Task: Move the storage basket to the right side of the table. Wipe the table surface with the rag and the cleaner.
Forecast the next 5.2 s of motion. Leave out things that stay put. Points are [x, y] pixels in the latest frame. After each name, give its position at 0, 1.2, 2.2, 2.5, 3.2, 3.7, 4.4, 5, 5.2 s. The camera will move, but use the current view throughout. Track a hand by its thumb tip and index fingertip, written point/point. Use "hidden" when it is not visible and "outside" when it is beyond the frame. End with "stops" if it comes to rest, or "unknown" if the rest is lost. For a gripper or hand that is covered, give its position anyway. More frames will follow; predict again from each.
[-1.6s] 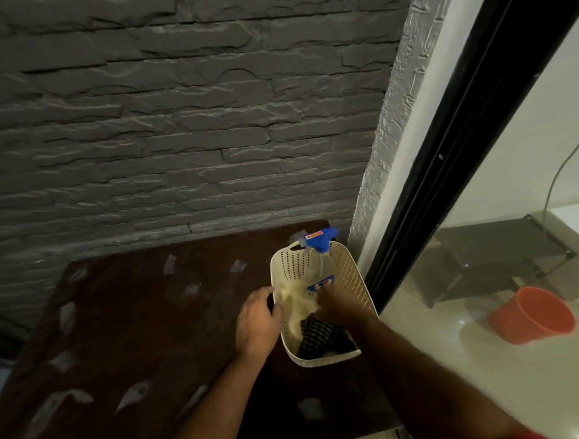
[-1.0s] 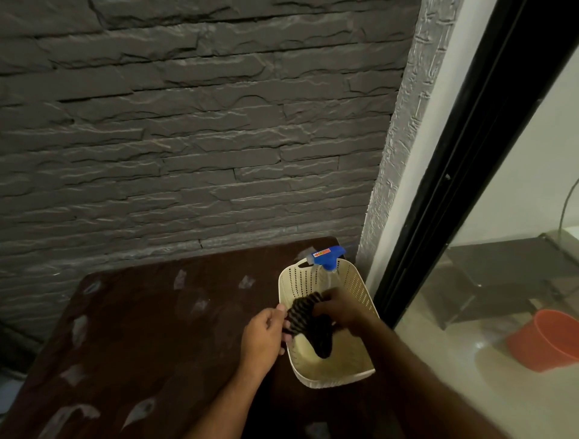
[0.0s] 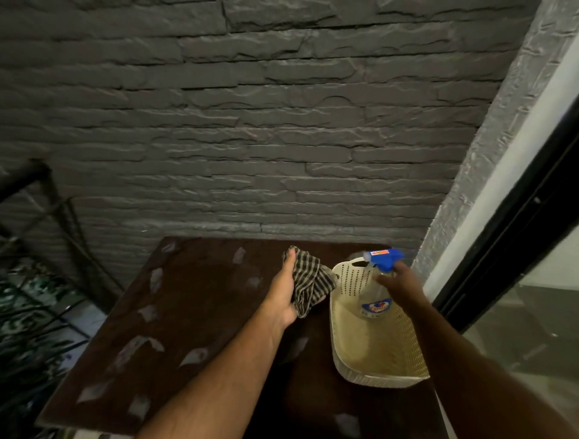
dark checkered rag: [309, 281] [115, 291] [97, 318] [93, 338] [48, 366] [23, 383] outside [13, 406] [13, 408]
clear spray bottle with blue trigger head: [378, 286] [144, 281] [145, 304] [179, 320] [158, 351] [138, 369] [144, 383] [152, 409] [151, 414]
left hand: [296, 250]/[316, 266] [106, 270]/[127, 280] [84, 297]/[109, 304] [76, 315]/[104, 323] [18, 345]/[49, 351] outside/[22, 364] outside outside/[6, 394] outside/[2, 397]
right hand: [373, 278]/[379, 271] [143, 256]/[139, 252] [135, 284]/[133, 277] [165, 287]/[165, 281] [133, 322]/[137, 315] [109, 349]/[113, 343] [111, 363]/[117, 357] [116, 411]/[125, 405] [111, 416]/[120, 409]

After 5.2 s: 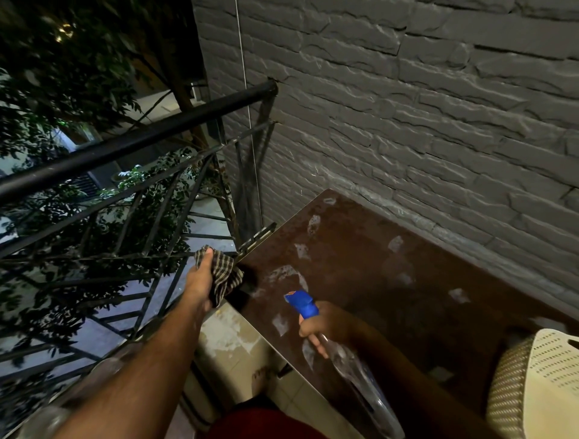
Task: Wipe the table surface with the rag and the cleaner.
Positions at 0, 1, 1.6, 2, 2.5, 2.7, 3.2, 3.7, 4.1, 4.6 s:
dark checkered rag: [223, 273] [216, 277] [234, 268] [238, 261] [265, 233] [266, 217] [293, 193] [333, 188] [335, 192] [339, 202]
clear spray bottle with blue trigger head: [346, 364] [363, 367] [364, 356] [379, 318] [408, 274] [383, 264] [338, 212] [336, 202] [343, 209] [345, 210]
left hand: [211, 248]/[216, 260] [206, 250]/[207, 263] [226, 243]/[229, 253] [231, 236]/[233, 249] [261, 207]/[263, 222] [265, 193]/[265, 206] [298, 185]/[296, 188] [345, 192]/[337, 190] [344, 197]/[334, 190] [337, 210]/[335, 203]
right hand: [298, 334]/[305, 333] [319, 335]/[326, 335] [332, 309]/[336, 308] [362, 263]/[366, 263] [400, 221]/[403, 227] [375, 214]/[377, 219] [332, 186]/[336, 184] [327, 194]/[329, 196] [322, 201]/[331, 209] [338, 200]/[342, 202]

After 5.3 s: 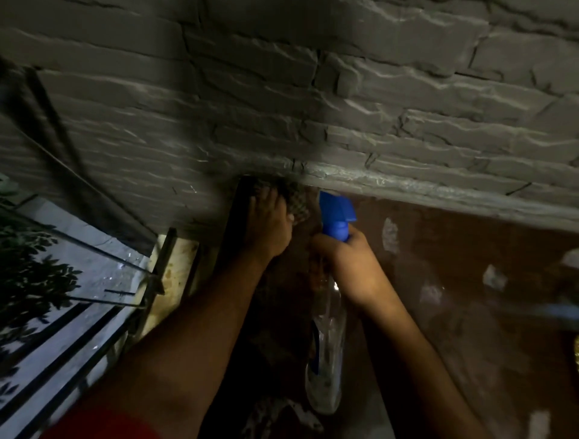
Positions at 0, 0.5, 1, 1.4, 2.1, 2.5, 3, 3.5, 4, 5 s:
dark checkered rag: [282, 199] [289, 222] [265, 269] [272, 284] [253, 229] [256, 233] [250, 247] [248, 278] [246, 265] [242, 307]
clear spray bottle with blue trigger head: [328, 308] [334, 327] [343, 345] [337, 353] [403, 389] [408, 384] outside outside outside outside
left hand: [289, 216]/[280, 195] [289, 248]/[284, 226] [261, 290]/[266, 263] [274, 306]/[273, 285] [268, 245]/[255, 232] [267, 245]/[256, 229] [264, 260]/[252, 245] [269, 287]/[254, 262] [255, 276]/[248, 250] [255, 325]/[246, 297]
right hand: [308, 245]/[314, 243] [313, 263]/[315, 262] [322, 291]/[326, 288] [312, 297]/[316, 294] [368, 342]/[370, 325] [371, 345]/[373, 319] [409, 414]/[422, 389] outside [309, 436]/[318, 423] outside

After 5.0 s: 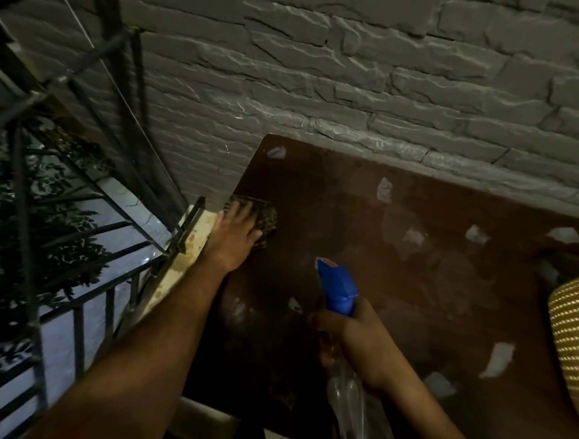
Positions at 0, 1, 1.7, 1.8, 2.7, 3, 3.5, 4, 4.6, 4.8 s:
dark checkered rag: [252, 218] [260, 278] [198, 296] [212, 271] [195, 302] [241, 367] [236, 333] [233, 310] [248, 280] [283, 386]
clear spray bottle with blue trigger head: [344, 368] [334, 412] outside outside outside outside outside outside outside outside
left hand: [260, 231]/[257, 214] [261, 295]/[260, 271] [206, 304]/[205, 277] [218, 289]/[216, 267] [205, 317]/[200, 288] [232, 402]/[242, 363] [238, 349]/[239, 318] [240, 325]/[238, 298] [259, 294]/[255, 270] [271, 435]/[287, 397]
right hand: [309, 321]/[317, 314] [296, 340]/[304, 333] [271, 397]/[273, 381] [264, 393]/[266, 377] [291, 384]/[302, 378] [310, 391]/[317, 378] [311, 416]/[314, 399] outside outside/[340, 433] outside/[346, 429]

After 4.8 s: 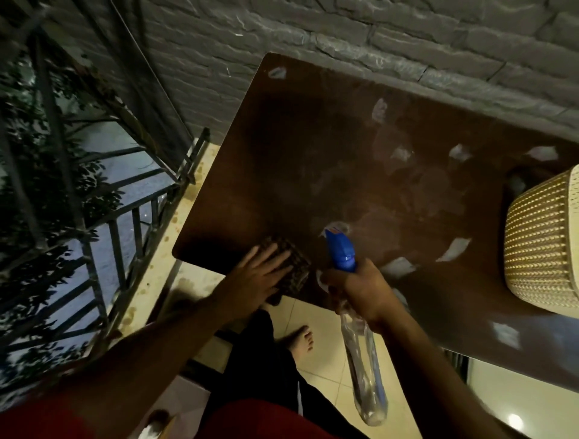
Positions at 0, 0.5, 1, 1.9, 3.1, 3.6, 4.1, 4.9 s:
dark checkered rag: [283, 263] [278, 251] [265, 203] [287, 71] [330, 90] [305, 71] [273, 68] [337, 81]
clear spray bottle with blue trigger head: [356, 330] [353, 326] [350, 251] [353, 109] [359, 117] [352, 114] [367, 123] [358, 131]
left hand: [274, 292]/[286, 272] [274, 270]/[280, 250] [264, 221]/[268, 203] [296, 76]/[290, 62] [332, 91]/[315, 74] [314, 75]/[304, 54] [282, 77]/[263, 64] [345, 89]/[339, 73]
right hand: [320, 279]/[324, 269] [319, 275]/[322, 265] [326, 214]/[327, 205] [341, 85]/[346, 87] [340, 108]/[349, 99] [332, 105]/[343, 97] [345, 111]/[358, 97] [343, 115]/[349, 112]

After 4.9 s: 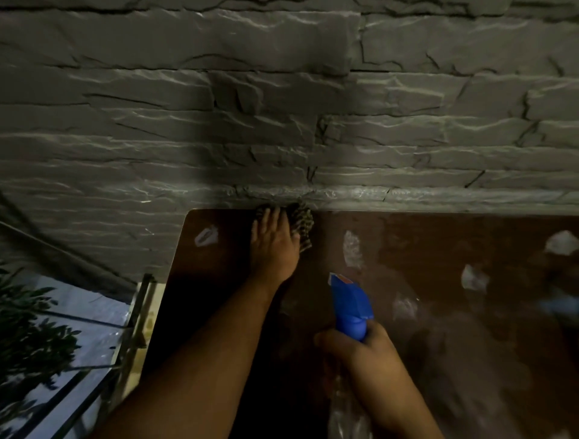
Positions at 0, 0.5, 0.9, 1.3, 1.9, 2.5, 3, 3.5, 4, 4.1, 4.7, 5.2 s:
dark checkered rag: [286, 226] [307, 280] [308, 265] [291, 257] [303, 388] [249, 365] [268, 401] [275, 402] outside outside outside [338, 380]
clear spray bottle with blue trigger head: [349, 377] [361, 398] [357, 419] outside outside outside outside outside outside outside outside outside
left hand: [299, 236]/[286, 215] [299, 303]/[301, 275] [308, 286]/[305, 262] [299, 277]/[292, 250] [297, 426]/[302, 378] [255, 383]/[246, 346] [286, 420]/[273, 380] [287, 431]/[275, 389] outside outside outside [348, 395]/[337, 354]
right hand: [314, 341]/[322, 337] [321, 360]/[332, 349] [321, 363]/[328, 356] [344, 365]/[348, 364] [348, 420]/[359, 418] outside outside outside outside outside outside outside

